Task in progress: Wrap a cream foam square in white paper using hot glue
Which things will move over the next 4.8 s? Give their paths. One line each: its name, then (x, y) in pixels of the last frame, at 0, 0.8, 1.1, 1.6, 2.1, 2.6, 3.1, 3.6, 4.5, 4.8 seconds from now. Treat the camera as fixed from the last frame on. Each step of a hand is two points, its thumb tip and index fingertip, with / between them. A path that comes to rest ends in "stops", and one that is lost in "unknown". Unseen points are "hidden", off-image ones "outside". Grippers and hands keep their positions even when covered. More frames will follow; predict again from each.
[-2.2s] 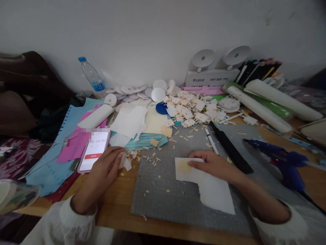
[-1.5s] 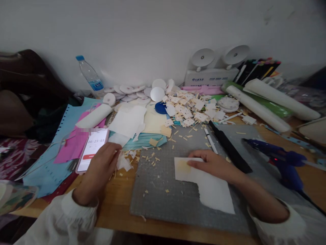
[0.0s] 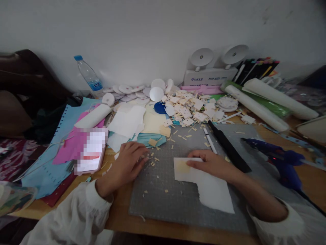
left hand: (146, 157)/(150, 154) (118, 140)/(122, 138) (114, 145)/(112, 147) (103, 161)/(110, 160) (146, 186)/(153, 170) (143, 179)/(149, 174) (161, 173)/(162, 173) (134, 156)/(135, 160) (134, 163)/(135, 150) (129, 159)/(130, 161)

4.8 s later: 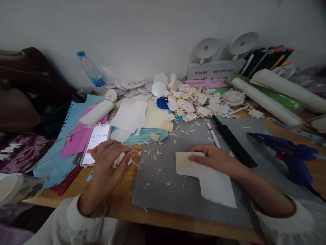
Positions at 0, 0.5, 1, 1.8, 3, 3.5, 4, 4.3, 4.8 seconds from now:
white paper sheet: (210, 180) (211, 178) (212, 177) (199, 174) (200, 174) (200, 174) (199, 174) stops
left hand: (131, 152)/(132, 154) (135, 154)/(139, 160) (183, 157)/(185, 148) (175, 156)/(177, 152) (178, 173)/(183, 161) (187, 151)/(186, 152) stops
right hand: (188, 157)/(189, 160) (188, 156)/(189, 158) (189, 154)/(190, 159) (191, 154)/(191, 155) (191, 154)/(192, 152) (192, 153)/(194, 155) (192, 153)/(191, 154) (191, 154)/(191, 156) (192, 152)/(192, 152)

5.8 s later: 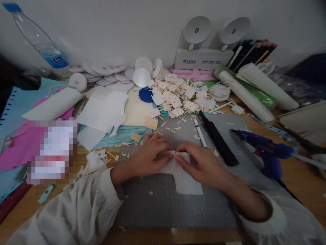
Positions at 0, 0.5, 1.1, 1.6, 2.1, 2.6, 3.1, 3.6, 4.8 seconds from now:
white paper sheet: (186, 178) (185, 180) (185, 181) (185, 182) (186, 177) (187, 177) (187, 181) (186, 185) (189, 189)
left hand: (173, 156)/(172, 156) (173, 155)/(170, 158) (173, 159)/(172, 160) (172, 159)/(171, 160) (174, 158)/(174, 149) (171, 175)/(176, 161) (172, 182)/(176, 163) (171, 185)/(175, 162) (171, 191)/(173, 163)
right hand: (178, 157)/(178, 156) (179, 162)/(178, 166) (177, 165)/(179, 165) (177, 164)/(179, 168) (179, 155)/(178, 150) (179, 155)/(179, 146) (180, 158)/(184, 162) (183, 161)/(186, 166) (186, 170)/(191, 176)

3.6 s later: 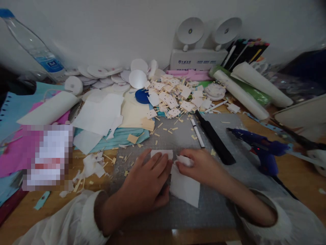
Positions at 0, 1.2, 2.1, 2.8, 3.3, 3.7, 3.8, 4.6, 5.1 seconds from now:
white paper sheet: (185, 185) (187, 189) (192, 192) (177, 131) (140, 118) stops
small white paper piece: (162, 157) (162, 158) (162, 158) (162, 166) (162, 167) (162, 171) (162, 173) (158, 170) (158, 170)
cream foam square: hidden hidden hidden hidden hidden (155, 170) (155, 170) (145, 155) (143, 155)
blue hot glue gun: (262, 145) (262, 145) (262, 145) (262, 145) (262, 145) (262, 145) (262, 145) (266, 114) (213, 146)
left hand: (169, 186)/(172, 163) (169, 192)/(171, 164) (168, 197)/(170, 166) (158, 179)/(169, 159) (161, 179)/(168, 166) (160, 177)/(167, 163) (159, 176)/(166, 161) (138, 149)/(150, 150) (138, 150)/(147, 143)
right hand: (180, 162)/(184, 167) (183, 171)/(188, 176) (178, 178)/(181, 182) (170, 118)/(167, 115) (168, 122)/(170, 103) (278, 184)/(296, 174) (278, 184)/(296, 174) (222, 126)/(235, 136) (192, 150)/(202, 146)

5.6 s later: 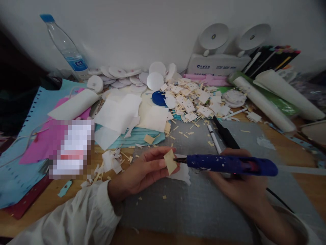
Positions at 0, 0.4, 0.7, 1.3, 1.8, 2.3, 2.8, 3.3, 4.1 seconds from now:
cream foam square: (170, 162) (171, 165) (171, 166) (172, 169) (172, 170) (172, 167) (171, 165) (170, 163) (170, 163)
blue hot glue gun: (229, 165) (226, 168) (226, 169) (229, 173) (229, 168) (229, 165) (227, 165) (227, 168) (227, 175)
left hand: (166, 164)/(171, 150) (169, 166)/(173, 155) (169, 167)/(173, 156) (172, 169)/(175, 159) (171, 168)/(177, 158) (170, 165)/(177, 156) (169, 162)/(175, 153) (168, 161)/(174, 152) (167, 159)/(172, 152)
right hand: (210, 161)/(220, 157) (207, 164)/(217, 160) (206, 166)/(216, 162) (208, 168)/(218, 164) (210, 163)/(219, 160) (214, 160)/(222, 157) (215, 160)/(221, 159) (214, 163)/(220, 161) (216, 170)/(221, 167)

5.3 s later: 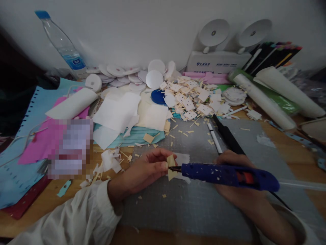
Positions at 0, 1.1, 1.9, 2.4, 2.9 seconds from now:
cream foam square: (171, 167) (174, 172) (172, 168) (170, 164) (158, 161)
blue hot glue gun: (228, 176) (232, 175) (230, 182) (236, 176) (288, 147)
left hand: (169, 166)/(173, 158) (173, 173)/(175, 162) (169, 167)/(173, 158) (168, 162)/(173, 156) (157, 160)/(159, 150)
right hand: (211, 170)/(217, 168) (211, 166)/(219, 165) (215, 178)/(218, 172) (216, 167)/(224, 166) (270, 155)/(269, 164)

